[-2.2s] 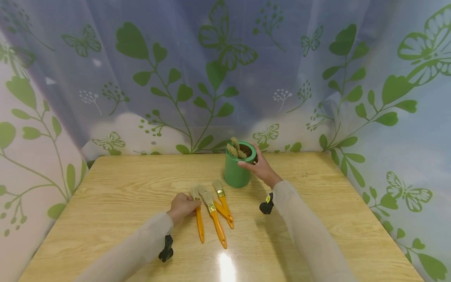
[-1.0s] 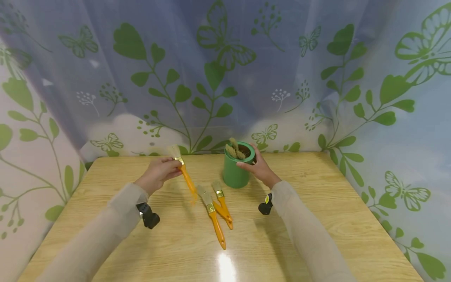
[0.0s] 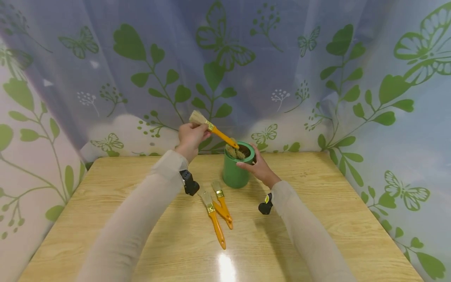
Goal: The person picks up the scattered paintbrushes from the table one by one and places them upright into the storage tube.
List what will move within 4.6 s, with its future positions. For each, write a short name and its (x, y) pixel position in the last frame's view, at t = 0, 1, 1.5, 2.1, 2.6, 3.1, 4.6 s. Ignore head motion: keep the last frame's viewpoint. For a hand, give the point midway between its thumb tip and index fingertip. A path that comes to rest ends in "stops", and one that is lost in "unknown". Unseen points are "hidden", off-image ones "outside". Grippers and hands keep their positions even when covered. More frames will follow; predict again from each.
orange-handled paintbrush: (216, 131) (233, 140) hidden hidden hidden hidden hidden
orange-handled paintbrush: (214, 217) (214, 217) (214, 217) (214, 217) (214, 217) (214, 217) (201, 216)
left hand: (209, 126) (229, 134) (222, 137) (203, 155) (199, 185) (204, 203) (199, 201)

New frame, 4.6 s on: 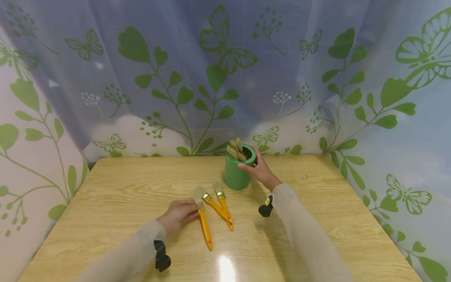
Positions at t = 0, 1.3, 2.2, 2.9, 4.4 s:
orange-handled paintbrush: (202, 217) (195, 147) (223, 132) (233, 143) hidden
left hand: (200, 202) (188, 139) (217, 129) (228, 137) (198, 182)

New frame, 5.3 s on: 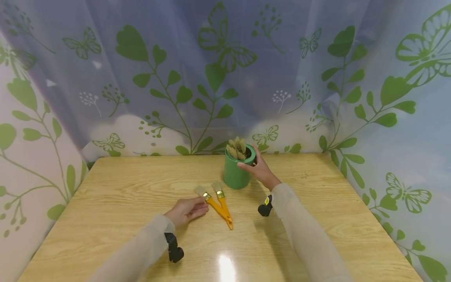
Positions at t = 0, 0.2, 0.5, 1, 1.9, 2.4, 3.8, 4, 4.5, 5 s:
orange-handled paintbrush: (214, 204) (214, 204) (214, 205) (213, 207) (212, 208) (208, 209) (206, 136) (219, 129) (234, 134) (237, 140)
left hand: (206, 196) (208, 195) (209, 194) (210, 196) (207, 194) (208, 198) (204, 132) (215, 125) (229, 130) (233, 134)

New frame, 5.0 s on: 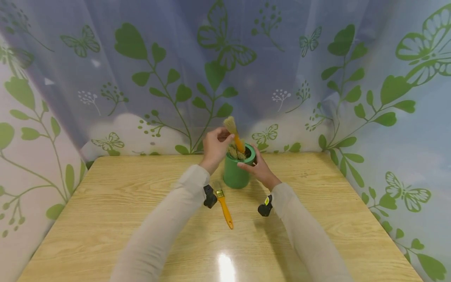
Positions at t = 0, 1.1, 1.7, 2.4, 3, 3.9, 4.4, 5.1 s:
orange-handled paintbrush: (223, 204) (223, 204) (223, 204) (223, 203) (218, 205) (201, 182) (202, 157) (218, 132)
left hand: (233, 133) (218, 148) (215, 181) (221, 192) (219, 195) (204, 172) (203, 148) (217, 124)

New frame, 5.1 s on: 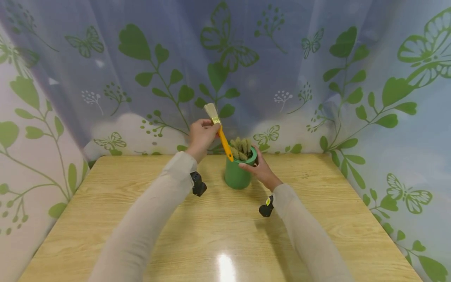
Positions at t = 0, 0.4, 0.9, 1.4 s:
orange-handled paintbrush: (221, 132) (235, 128) (241, 142) (246, 148)
left hand: (219, 125) (231, 123) (238, 136) (240, 142)

